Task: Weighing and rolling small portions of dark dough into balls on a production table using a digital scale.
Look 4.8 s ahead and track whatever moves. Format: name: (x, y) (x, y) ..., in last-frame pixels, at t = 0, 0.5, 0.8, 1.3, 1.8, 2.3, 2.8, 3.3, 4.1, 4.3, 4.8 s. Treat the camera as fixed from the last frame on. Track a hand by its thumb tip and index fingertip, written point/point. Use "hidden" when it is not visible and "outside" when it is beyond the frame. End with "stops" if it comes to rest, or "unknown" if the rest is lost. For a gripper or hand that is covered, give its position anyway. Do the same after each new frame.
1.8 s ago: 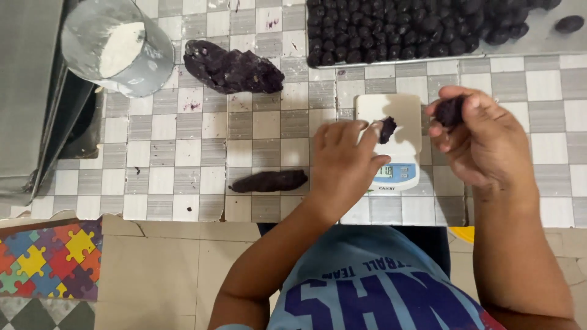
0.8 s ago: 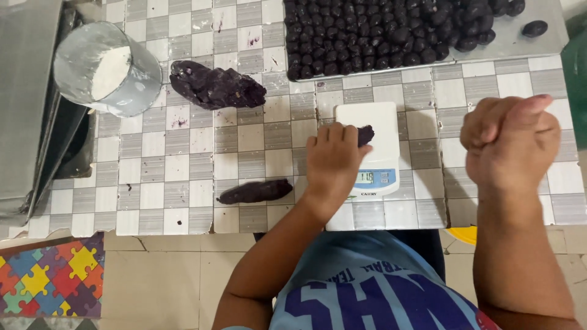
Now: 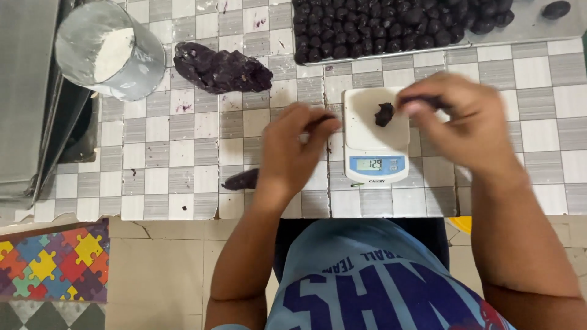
dark purple dough log: (244, 180) (262, 177) (264, 178) (259, 182) (259, 182) (267, 176) (246, 181) stops
small dark dough portion: (384, 115) (384, 115) (383, 114) (400, 135) (392, 135) (385, 135) (379, 135) (384, 139) (391, 145) (433, 118) (376, 135)
small dark dough portion: (424, 101) (388, 103) (373, 104) (373, 104) (373, 104) (373, 104) (373, 104) (373, 104) (373, 104) (373, 104) (365, 98)
left hand: (337, 125)/(333, 124) (278, 189)/(266, 166) (279, 183)/(263, 181) (391, 148)/(393, 142) (293, 133)/(293, 128) (265, 177)/(262, 166) (371, 146)/(363, 131) (315, 141)/(311, 137) (376, 150)/(369, 149) (331, 140)/(331, 133) (298, 135)/(308, 132)
right hand: (402, 115)/(398, 99) (427, 93)/(414, 112) (368, 132)/(375, 82) (388, 155)/(406, 107) (462, 100)/(466, 89) (459, 98)/(433, 118) (377, 147)/(386, 120) (428, 112)/(419, 132) (382, 149)/(379, 130) (403, 131)/(407, 111) (363, 105)/(358, 92)

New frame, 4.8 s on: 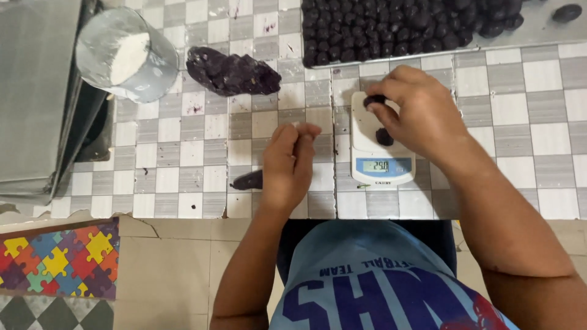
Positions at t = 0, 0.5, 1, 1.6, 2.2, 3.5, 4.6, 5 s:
dark purple dough log: (249, 181) (249, 181) (249, 181) (249, 181) (249, 181) (284, 177) (269, 182) (269, 182)
small dark dough portion: (384, 137) (384, 137) (384, 137) (384, 137) (384, 137) (398, 125) (455, 129) hidden
small dark dough portion: (374, 101) (388, 132) (374, 131) (360, 130) (386, 104) (404, 116) stops
left hand: (308, 137)/(318, 134) (385, 130)/(387, 135) (324, 132)/(335, 123) (348, 137)/(346, 110) (328, 133)/(339, 137) (283, 172)/(286, 155) (405, 81)/(457, 21) (376, 78)/(370, 41)
right hand: (372, 108)/(368, 95) (380, 149)/(371, 113) (457, 96)/(441, 120) (357, 144)/(351, 113) (396, 118)/(388, 112) (396, 127)/(396, 111) (536, 67)/(519, 27) (510, 57)/(540, 2)

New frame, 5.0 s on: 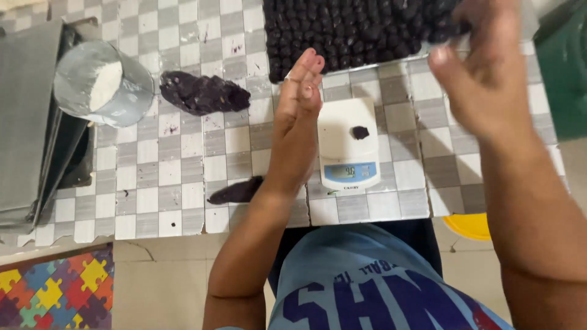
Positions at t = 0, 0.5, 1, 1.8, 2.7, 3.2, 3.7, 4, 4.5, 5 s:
dark purple dough log: (238, 192) (238, 192) (238, 192) (238, 192) (221, 183) (224, 183) (208, 179) (213, 178) stops
small dark dough portion: (360, 133) (341, 163) (325, 190) hidden hidden hidden hidden hidden hidden hidden
small dark dough portion: hidden hidden hidden hidden (334, 109) (342, 113) (342, 113) (342, 113) (340, 122) (339, 131)
small dark dough portion: hidden hidden hidden hidden hidden hidden (314, 133) (317, 156) (325, 139) (323, 142)
ragged dark dough scrap: hidden hidden hidden hidden hidden hidden hidden hidden (267, 150) (306, 137)
left hand: (308, 87)/(309, 54) (281, 118)/(300, 97) (332, 121)/(358, 100) (293, 127)/(248, 93) (274, 179)/(262, 172) (252, 187)/(229, 169) (277, 181)/(261, 161) (314, 163)/(305, 153) (267, 160)/(265, 139) (324, 138)/(323, 133)
right hand: (434, 60)/(451, 9) (346, 154)/(344, 142) (307, 249)/(275, 210) (372, 59)/outside (324, 122)/(315, 108) (240, 193)/(237, 174) (314, 143)/(302, 124) (311, 169)/(308, 145) (336, 130)/(334, 107) (343, 137)/(335, 122)

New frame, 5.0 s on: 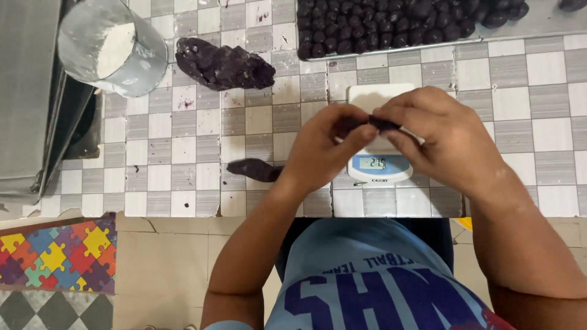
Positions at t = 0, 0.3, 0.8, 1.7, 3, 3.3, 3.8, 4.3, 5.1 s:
small dark dough portion: (383, 123) (401, 130) (396, 124) (385, 113) (406, 117) hidden hidden hidden hidden
small dark dough portion: (356, 131) (354, 133) (351, 135) (469, 69) (373, 99) (371, 99) (365, 110) (377, 109) (381, 112)
ragged dark dough scrap: (347, 126) (364, 122) (303, 137) (304, 112) hidden hidden hidden hidden (298, 138)
left hand: (370, 130)/(365, 124) (386, 120)/(389, 122) (304, 129)/(314, 125) (306, 118)/(309, 95) (304, 120)/(311, 111) (310, 126)/(294, 146) (356, 106)/(355, 115) (320, 118)/(322, 114) (295, 94)/(357, 86)
right hand: (386, 129)/(380, 111) (392, 133)/(394, 112) (355, 139)/(350, 122) (442, 74)/(444, 59) (389, 138)/(396, 100) (360, 112)/(371, 79) (359, 124)/(355, 91) (371, 119)/(369, 89) (361, 141)/(335, 90)

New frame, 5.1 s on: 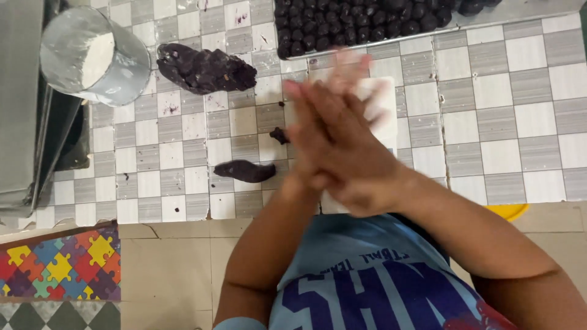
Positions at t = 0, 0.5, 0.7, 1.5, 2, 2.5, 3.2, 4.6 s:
dark purple dough log: (245, 171) (245, 171) (245, 171) (245, 171) (245, 171) (244, 171) (247, 169) (234, 175)
small dark dough portion: (357, 109) (356, 113) (355, 114) (351, 118) (373, 129) (403, 144) hidden hidden
ragged dark dough scrap: (279, 136) (279, 136) (279, 136) (279, 136) (279, 136) (279, 136) (268, 154) hidden
left hand: (272, 95)/(333, 84) (306, 100)/(400, 37) (356, 127)/(417, 68) (262, 121)/(264, 80) (289, 130)/(360, 81) (283, 167)/(267, 126) (283, 171)/(269, 153) (314, 136)/(290, 103)
right hand: (343, 139)/(310, 89) (341, 191)/(402, 130) (398, 190)/(382, 129) (349, 127)/(345, 116) (309, 227)/(314, 176) (417, 127)/(381, 124) (450, 23)/outside (408, 81)/(403, 52)

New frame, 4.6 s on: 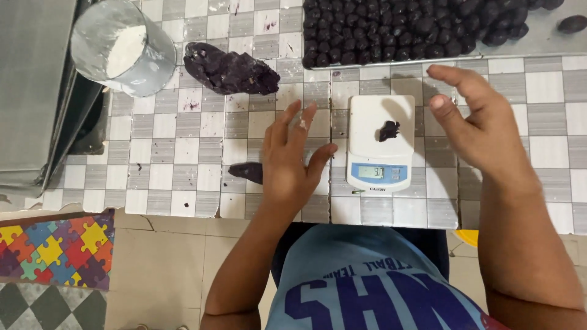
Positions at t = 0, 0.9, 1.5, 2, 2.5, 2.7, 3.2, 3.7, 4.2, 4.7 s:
small dark dough portion: (388, 130) (372, 153) (392, 133) (383, 140) (380, 144) (379, 154) (393, 128) (395, 123) (392, 143) (390, 167)
left hand: (334, 143)/(314, 109) (342, 172)/(332, 160) (328, 143)/(326, 139) (296, 145)/(288, 151) (304, 147)/(304, 141) (364, 153)/(356, 150) (321, 141)/(326, 135) (301, 137)/(307, 134) (309, 119)/(349, 95) (352, 108)/(408, 101)
right hand: (434, 99)/(430, 71) (365, 158)/(361, 142) (382, 142)/(388, 121) (418, 104)/(420, 101) (367, 156)/(369, 133) (368, 159)/(368, 146) (379, 144)/(384, 119) (412, 111)/(412, 104) (348, 170)/(347, 149) (374, 223)/(425, 110)

